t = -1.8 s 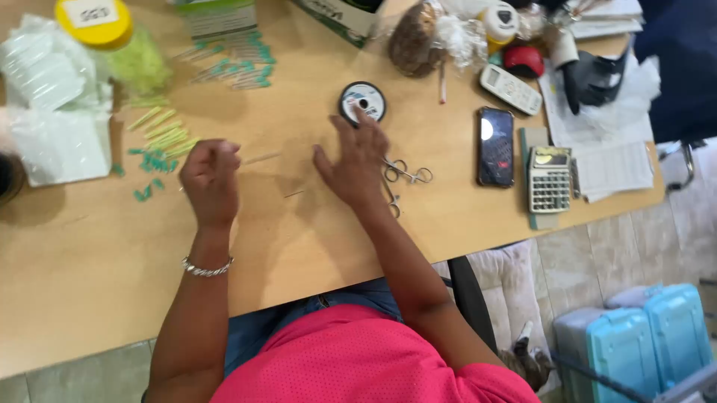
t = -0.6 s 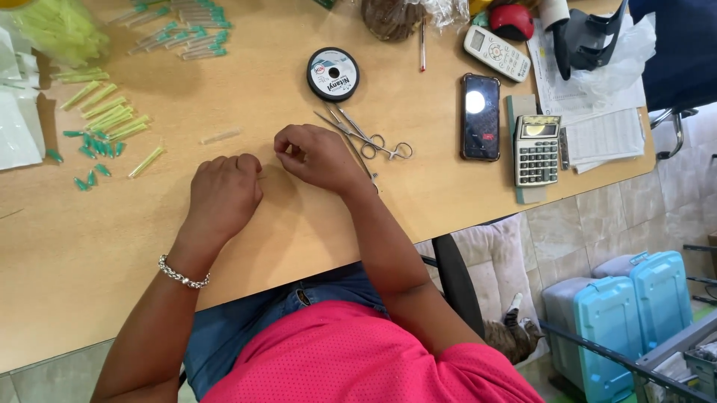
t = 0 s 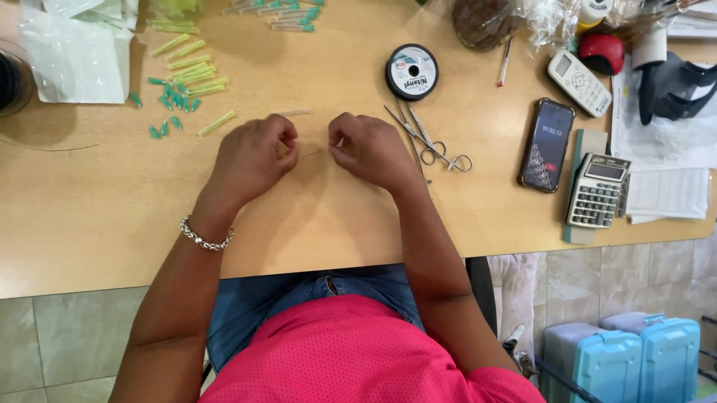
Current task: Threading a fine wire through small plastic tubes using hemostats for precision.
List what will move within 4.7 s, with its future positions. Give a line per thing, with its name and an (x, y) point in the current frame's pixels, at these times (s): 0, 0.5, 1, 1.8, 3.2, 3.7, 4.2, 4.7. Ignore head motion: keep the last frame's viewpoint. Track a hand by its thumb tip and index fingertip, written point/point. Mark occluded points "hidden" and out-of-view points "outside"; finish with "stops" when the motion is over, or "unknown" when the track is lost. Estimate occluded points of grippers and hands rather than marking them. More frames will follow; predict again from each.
thin metal needle: (310, 153) (300, 146) (284, 120) (307, 107) (307, 115) stops
fine yellowish nylon thread: hidden hidden hidden (308, 97) (305, 86) (310, 108) (313, 110) (311, 114)
left hand: (297, 151)/(286, 139) (301, 162)/(294, 148) (286, 123)/(280, 122) (304, 107)/(303, 110) (302, 121)/(305, 118) (306, 122)/(311, 123) stops
right hand: (331, 152)/(335, 139) (319, 138)/(317, 137) (310, 128)/(306, 97) (312, 96)/(308, 93) (312, 110)/(305, 103) (310, 115)/(309, 110) (311, 111)/(314, 107) (311, 116)/(312, 114)

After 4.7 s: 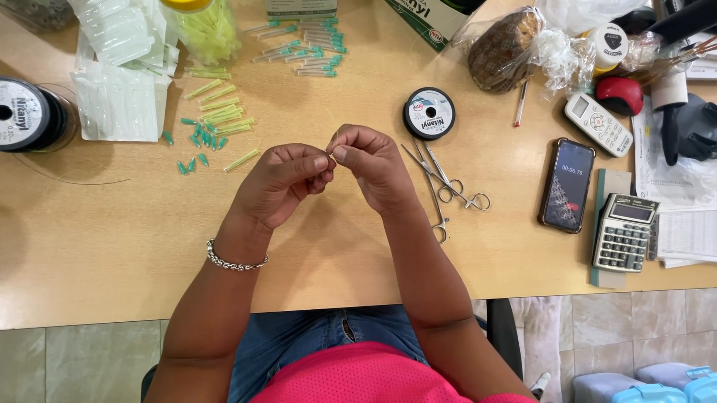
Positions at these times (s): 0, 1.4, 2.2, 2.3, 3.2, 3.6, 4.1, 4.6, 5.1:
fine yellowish nylon thread: (332, 153) (338, 147) (333, 147) (334, 146) (334, 146) (338, 144) (334, 143) stops
right hand: (332, 156)/(333, 154) (339, 144)/(340, 142) (331, 146)/(334, 145) (332, 144)/(333, 139) (332, 145)/(335, 141) (339, 142)/(340, 136) (336, 141)/(337, 140) (336, 143)/(339, 142) (335, 136)/(332, 133)

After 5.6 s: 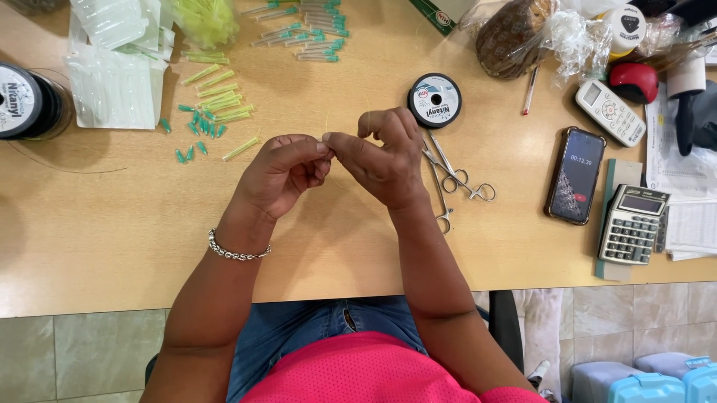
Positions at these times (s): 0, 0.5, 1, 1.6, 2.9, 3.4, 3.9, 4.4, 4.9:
long steel hemostat: (437, 168) (437, 168) (437, 168) (443, 185) (335, 154) (331, 161) (327, 163) stops
thin metal needle: (326, 142) (333, 140) (326, 140) (333, 136) (310, 128) (320, 135) stops
fine yellowish nylon thread: (363, 121) (325, 186) hidden hidden hidden hidden hidden hidden hidden
left hand: (325, 145)/(322, 158) (332, 144)/(328, 137) (323, 134)/(323, 136) (331, 132)/(329, 135) (301, 128)/(303, 127) (315, 139)/(311, 136) (313, 135)/(307, 136) (314, 136)/(308, 138) (307, 133)/(305, 136)
right hand: (335, 135)/(331, 139) (324, 147)/(332, 145) (424, 188)/(434, 162) (452, 233)/(471, 197) (383, 252)/(319, 221) (373, 260)/(320, 224) (370, 260)/(317, 229) (367, 259)/(317, 228) (364, 259)/(315, 229)

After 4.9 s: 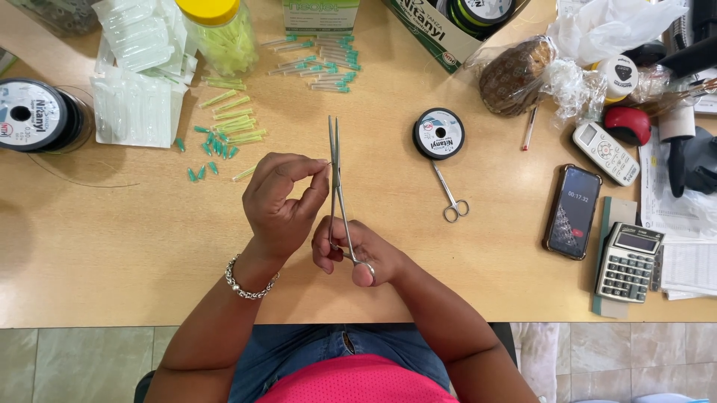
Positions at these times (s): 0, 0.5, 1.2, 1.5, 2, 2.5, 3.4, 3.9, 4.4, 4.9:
long steel hemostat: (336, 189) (337, 189) (339, 189) (338, 189) (337, 189) (337, 189) (395, 182) (405, 185) stops
thin metal needle: (330, 163) (332, 163) (331, 166) (331, 167) (330, 167) (329, 168) (312, 144) (324, 154) (327, 163) (334, 167)
left hand: (321, 164)/(320, 167) (323, 164)/(322, 166) (323, 169)/(322, 168) (325, 169)/(324, 168) (325, 168)/(324, 167) (325, 168)/(324, 167) (309, 146)/(309, 140) (321, 156)/(321, 150) (327, 164)/(325, 159) (334, 169)/(331, 164)
right hand: (371, 288)/(322, 255) (369, 287)/(323, 257) (376, 288)/(324, 258) (376, 289)/(325, 259) (372, 288)/(327, 261) (371, 285)/(333, 262) (404, 223)/(422, 202) (339, 195)/(354, 171) (341, 190)/(347, 183) (345, 190)/(350, 188)

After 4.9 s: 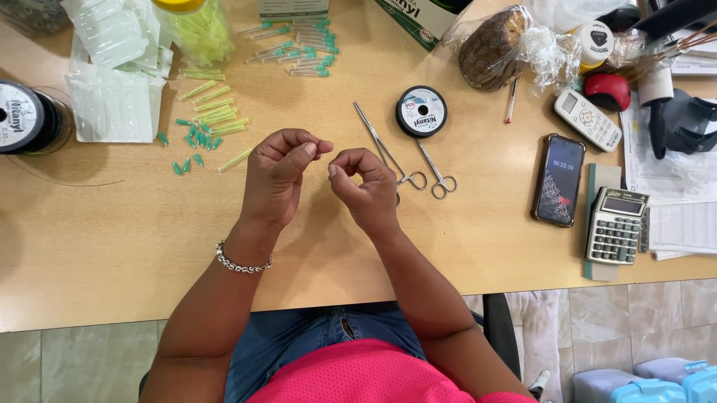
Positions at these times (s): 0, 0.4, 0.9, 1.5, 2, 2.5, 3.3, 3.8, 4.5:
long steel hemostat: (382, 150) (382, 150) (382, 150) (382, 150) (382, 150) (382, 150) (382, 157) (396, 165) (338, 162)
thin metal needle: (317, 146) (320, 148) (323, 150) (331, 153) (333, 154) (333, 155) (321, 144) stops
fine yellowish nylon thread: (330, 167) (329, 168) (331, 166) (336, 163) (336, 163) (335, 164) (349, 170) (351, 169) hidden
left hand: (317, 147)/(315, 143) (320, 149)/(318, 143) (323, 151)/(322, 146) (330, 154)/(326, 148) (332, 153)/(326, 149) (333, 153)/(328, 151) (319, 145)/(312, 143) (325, 150)/(319, 147) (320, 148)/(319, 146)
right hand: (331, 168)/(335, 167) (331, 169)/(335, 168) (333, 168)/(336, 169) (337, 162)/(340, 163) (339, 162)/(342, 161) (335, 165)/(337, 165) (402, 201)/(413, 173) (416, 207)/(428, 191) (385, 257)/(329, 230)

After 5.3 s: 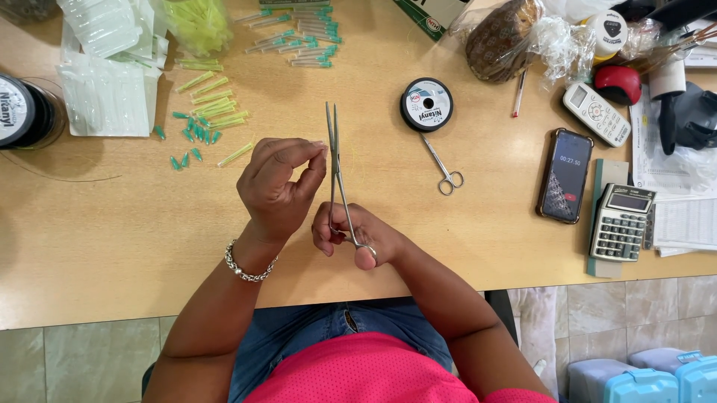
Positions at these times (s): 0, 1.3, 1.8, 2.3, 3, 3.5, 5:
left hand: (317, 144)/(319, 151) (327, 150)/(332, 152) (328, 151)/(331, 154) (327, 150)/(330, 153) (327, 151)/(332, 149) stops

